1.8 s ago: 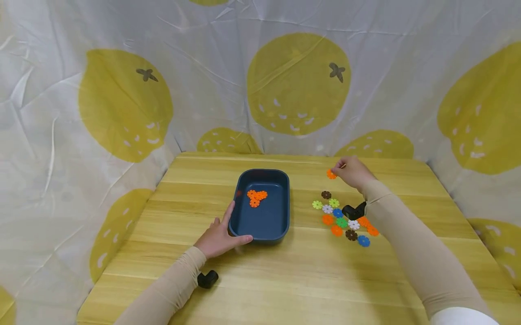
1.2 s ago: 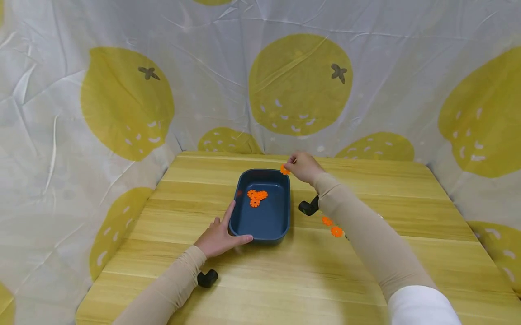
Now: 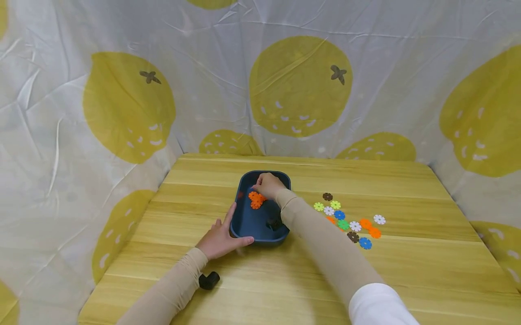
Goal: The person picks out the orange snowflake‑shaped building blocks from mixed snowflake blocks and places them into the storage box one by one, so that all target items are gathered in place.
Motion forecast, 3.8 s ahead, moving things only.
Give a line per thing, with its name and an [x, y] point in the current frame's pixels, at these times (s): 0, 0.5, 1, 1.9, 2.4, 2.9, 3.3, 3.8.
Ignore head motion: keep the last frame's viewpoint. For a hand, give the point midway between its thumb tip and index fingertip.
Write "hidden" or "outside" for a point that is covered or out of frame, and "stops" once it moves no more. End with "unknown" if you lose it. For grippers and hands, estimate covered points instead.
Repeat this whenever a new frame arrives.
orange snowflake block: [366, 223] [366, 223] [366, 223] [366, 223] [365, 223] [365, 222] [365, 217] [353, 190]
right hand: [250, 190] [255, 186] [286, 182] [359, 220] [361, 224] [361, 224] [363, 215] [349, 188]

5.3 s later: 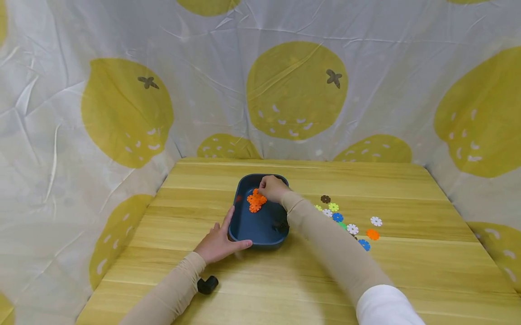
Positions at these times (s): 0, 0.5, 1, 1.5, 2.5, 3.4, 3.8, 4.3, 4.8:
orange snowflake block: [257, 193] [267, 211] stops
orange snowflake block: [373, 234] [373, 234] [373, 234] [373, 234] [373, 234] [371, 229] [372, 226] [369, 227] [368, 223]
right hand: [254, 192] [253, 195] [255, 192] [279, 188] [364, 230] [367, 231] [368, 230] [365, 226] [364, 228]

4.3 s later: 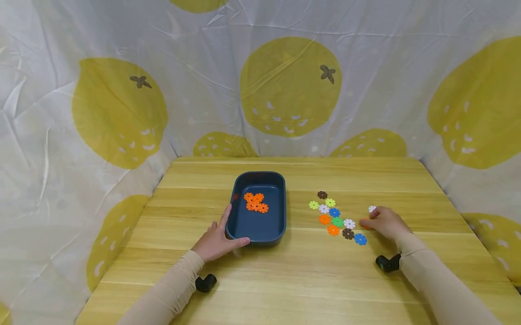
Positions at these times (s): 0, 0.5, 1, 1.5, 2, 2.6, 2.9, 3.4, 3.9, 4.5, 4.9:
orange snowflake block: [366, 222] [365, 219] [337, 195] [290, 184] [270, 198] [274, 221] stops
orange snowflake block: [333, 230] [333, 230] [333, 230] [333, 230] [333, 230] [333, 230] [333, 230] [333, 230] [334, 229] [333, 230] [335, 218]
right hand: [362, 222] [360, 223] [330, 199] [284, 185] [265, 191] [284, 195] [311, 202] [329, 230] [328, 233] [329, 234] [330, 223]

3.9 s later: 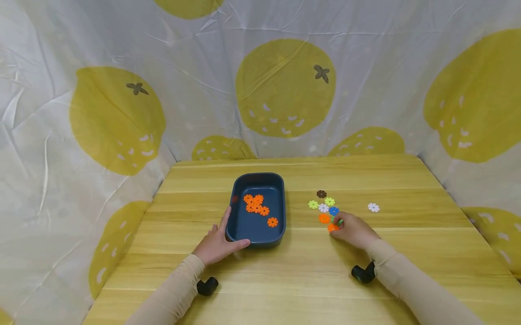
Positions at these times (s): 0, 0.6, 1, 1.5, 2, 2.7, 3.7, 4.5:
orange snowflake block: [333, 227] [332, 229] [334, 217] [318, 197] [283, 186] [272, 210] stops
right hand: [327, 232] [328, 233] [329, 222] [312, 199] [277, 189] [264, 195] [316, 218] [320, 222]

